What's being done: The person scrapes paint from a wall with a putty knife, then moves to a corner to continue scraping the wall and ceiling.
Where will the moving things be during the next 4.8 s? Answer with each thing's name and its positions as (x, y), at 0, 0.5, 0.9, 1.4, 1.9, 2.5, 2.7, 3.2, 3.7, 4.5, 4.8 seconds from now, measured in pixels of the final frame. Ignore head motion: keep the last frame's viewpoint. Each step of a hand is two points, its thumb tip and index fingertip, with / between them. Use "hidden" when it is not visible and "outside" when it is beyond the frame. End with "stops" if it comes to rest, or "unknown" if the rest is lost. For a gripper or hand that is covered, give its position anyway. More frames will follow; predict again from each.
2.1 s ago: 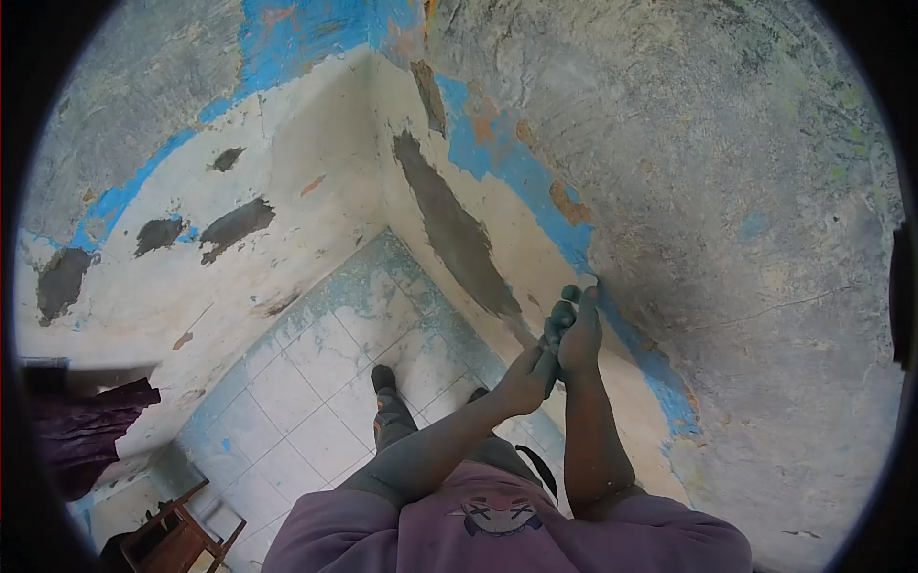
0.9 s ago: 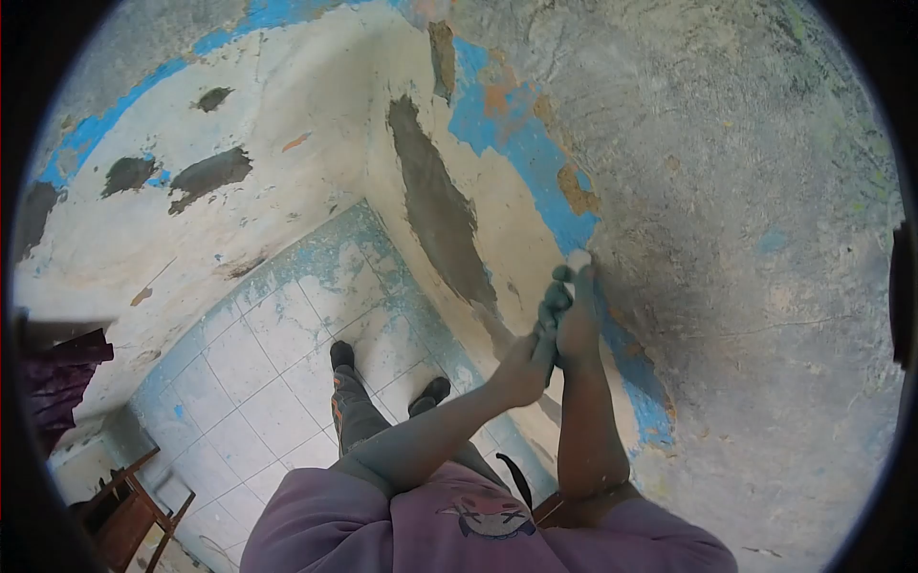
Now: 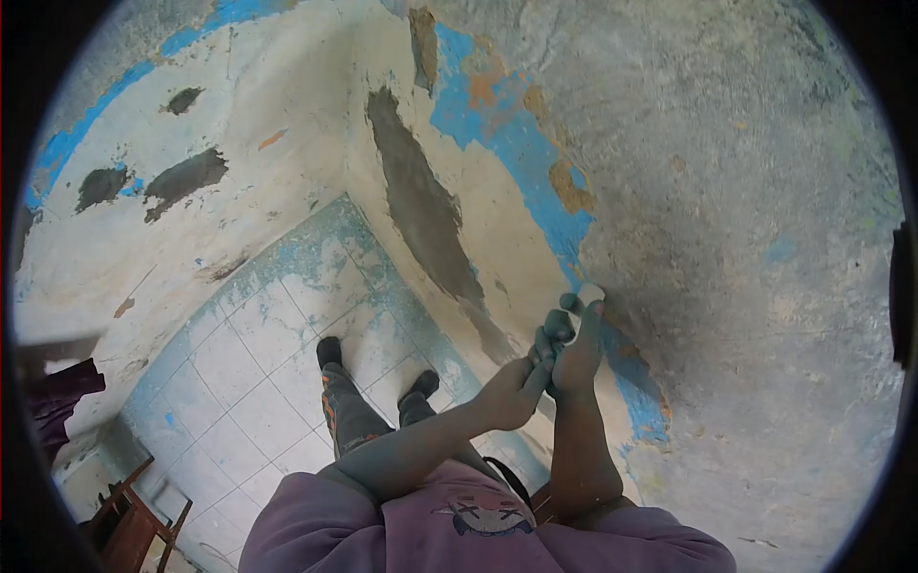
putty knife with teal handle: (568, 338) (583, 356) (581, 346) (581, 350) (574, 327) (582, 367) (581, 358) (568, 351) (564, 353) (564, 347) (539, 375)
left hand: (552, 362)/(549, 388) (564, 379)/(566, 409) (566, 374)/(566, 402) (563, 376)/(559, 402) (556, 362)/(562, 372) (562, 395)/(564, 411) (564, 393)/(560, 400) (549, 385)/(544, 394) (549, 390)/(539, 403) (535, 381)/(530, 385) (514, 405)/(503, 396)
right hand: (603, 300)/(564, 306) (615, 316)/(577, 323) (611, 306)/(574, 314) (605, 307)/(569, 317) (605, 300)/(570, 314) (611, 333)/(580, 342) (610, 327)/(580, 336) (599, 315)/(566, 323) (601, 315)/(566, 323) (602, 323)/(566, 323) (561, 376)/(535, 349)

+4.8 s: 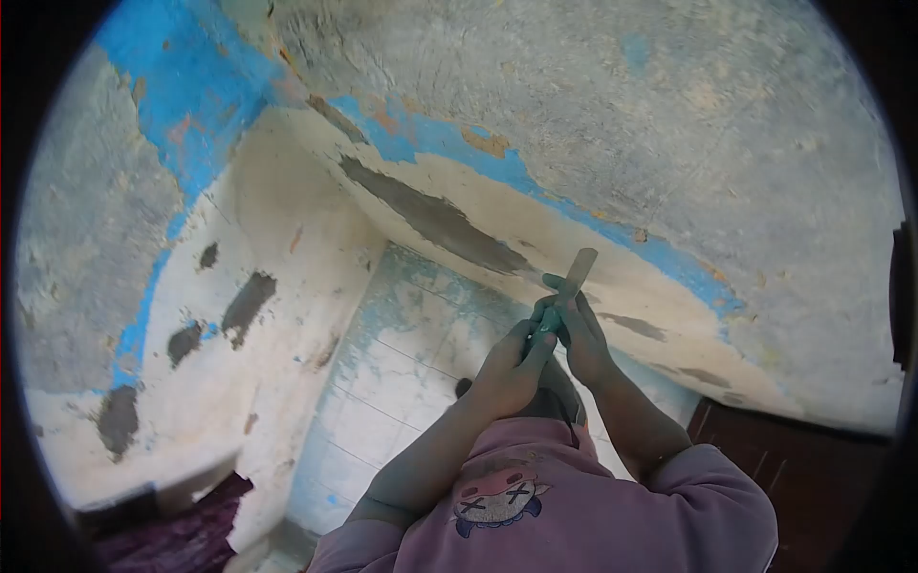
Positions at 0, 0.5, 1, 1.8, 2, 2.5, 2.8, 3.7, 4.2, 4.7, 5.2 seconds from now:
putty knife with teal handle: (561, 299) (502, 266) (487, 209) (510, 204) (514, 207) (527, 212) (521, 211) (512, 208) (499, 207) (524, 208) (529, 206)
left hand: (549, 336)/(546, 333) (476, 273)/(488, 278) (444, 222)/(471, 214) (461, 220)/(476, 228) (461, 231)/(484, 234) (442, 242)/(473, 227) (449, 239)/(474, 235) (463, 254)/(483, 256) (425, 254)/(448, 246) (455, 242)/(480, 241) (458, 232)/(479, 239)
right hand: (573, 291)/(549, 279) (501, 258)/(541, 239) (494, 198)/(534, 205) (527, 204)/(554, 211) (528, 206)/(553, 210) (533, 209)/(557, 211) (529, 208)/(545, 205) (525, 208)/(555, 211) (520, 204)/(551, 207) (529, 205)/(560, 208) (538, 205)/(570, 210)

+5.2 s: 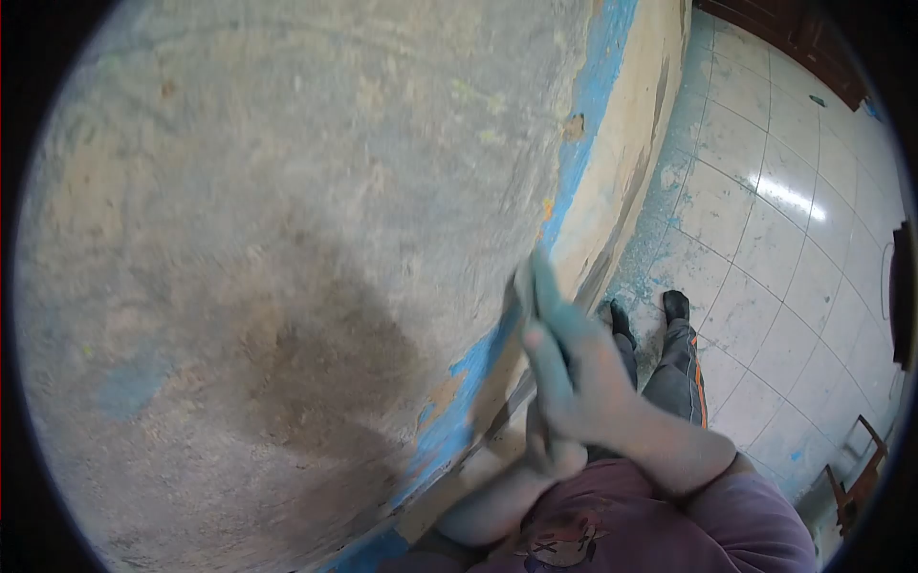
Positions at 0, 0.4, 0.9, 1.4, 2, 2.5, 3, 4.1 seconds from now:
putty knife with teal handle: (532, 321) (543, 303) (539, 313) (588, 363) (589, 348) (580, 349) (569, 348) (566, 330)
left hand: (566, 417)/(577, 372) (588, 434)/(585, 381) (588, 417)/(590, 381) (585, 437)/(564, 376) (576, 354)/(600, 337) (567, 349)/(608, 355) (550, 356)/(590, 349) (553, 348)/(584, 343)
right hand: (533, 336)/(538, 265) (541, 324)/(548, 253) (533, 339)/(544, 269) (587, 394)/(573, 363) (599, 392)/(598, 357) (592, 401)/(579, 376) (576, 405)/(577, 365) (575, 401)/(572, 372)

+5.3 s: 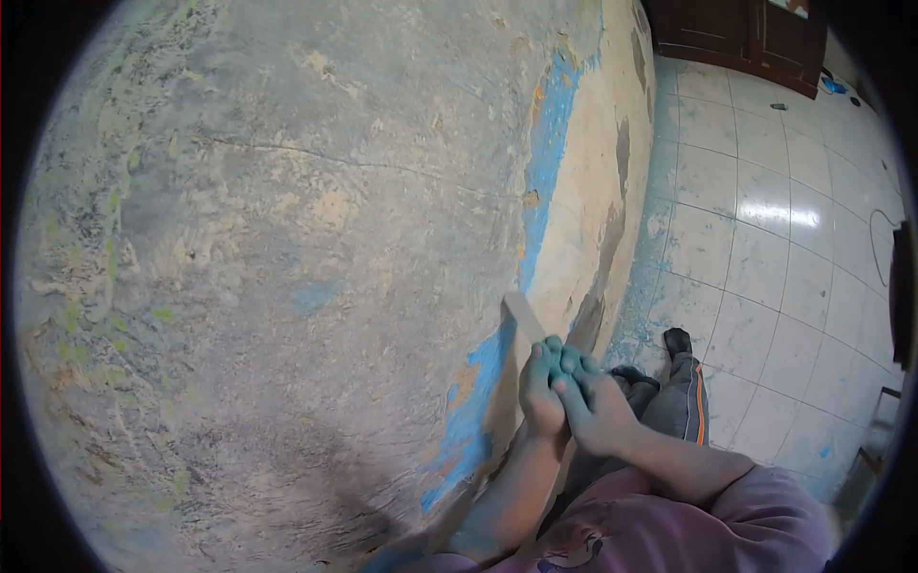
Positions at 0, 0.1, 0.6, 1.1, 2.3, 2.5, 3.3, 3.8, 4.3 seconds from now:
putty knife with teal handle: (544, 344) (546, 325) (546, 328) (550, 304) (545, 360) (548, 359) (559, 309) (563, 354) (544, 364)
left hand: (538, 343)/(558, 345) (538, 337)/(559, 339) (542, 321)/(561, 333) (542, 312)/(561, 316) (536, 360)/(558, 360) (539, 358)/(561, 358) (556, 310)/(572, 311) (556, 374)/(574, 357) (554, 402)/(570, 387)
right hand: (560, 382)/(555, 370) (563, 377)/(557, 364) (564, 366)/(561, 358) (560, 352)/(555, 343) (559, 397)/(556, 384) (563, 394)/(558, 390) (574, 346)/(569, 319) (573, 397)/(566, 360) (556, 387)/(548, 360)

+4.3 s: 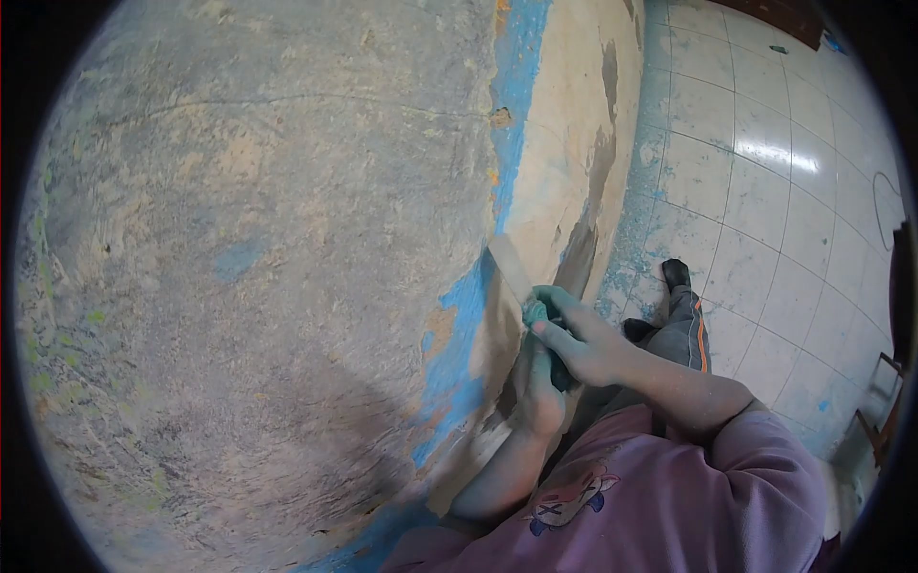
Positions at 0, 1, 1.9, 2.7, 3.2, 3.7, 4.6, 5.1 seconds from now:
putty knife with teal handle: (529, 302) (509, 288) (514, 292) (520, 262) (515, 290) (515, 265) (519, 274) (521, 258)
left hand: (544, 345)/(561, 327) (556, 364)/(558, 348) (556, 369)/(554, 358) (574, 349)/(566, 336) (542, 343)/(557, 336) (545, 343)/(557, 327) (561, 330)/(564, 313) (563, 335)/(569, 316)
right hand: (543, 329)/(533, 298) (507, 293)/(507, 236) (513, 290)/(504, 249) (514, 268)/(509, 234) (508, 283)/(502, 249) (512, 263)/(510, 246) (515, 251)/(514, 249) (516, 265)/(510, 229)

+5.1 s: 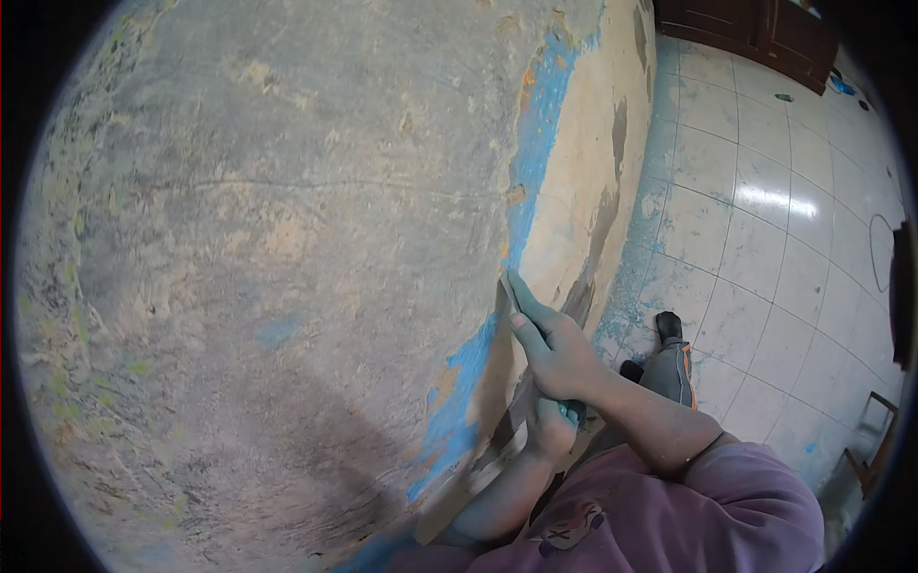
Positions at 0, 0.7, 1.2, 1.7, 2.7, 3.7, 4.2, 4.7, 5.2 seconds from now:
putty knife with teal handle: (522, 321) (516, 332) (505, 366) (445, 482) outside outside outside outside outside
left hand: (555, 391)/(562, 373) (544, 388)/(559, 364) (504, 399)/(531, 390) (472, 494)/(478, 471) outside outside outside outside outside
right hand: (519, 332)/(515, 296) (510, 337)/(507, 297) (481, 389)/(492, 325) (449, 522)/(429, 486) outside outside outside outside outside

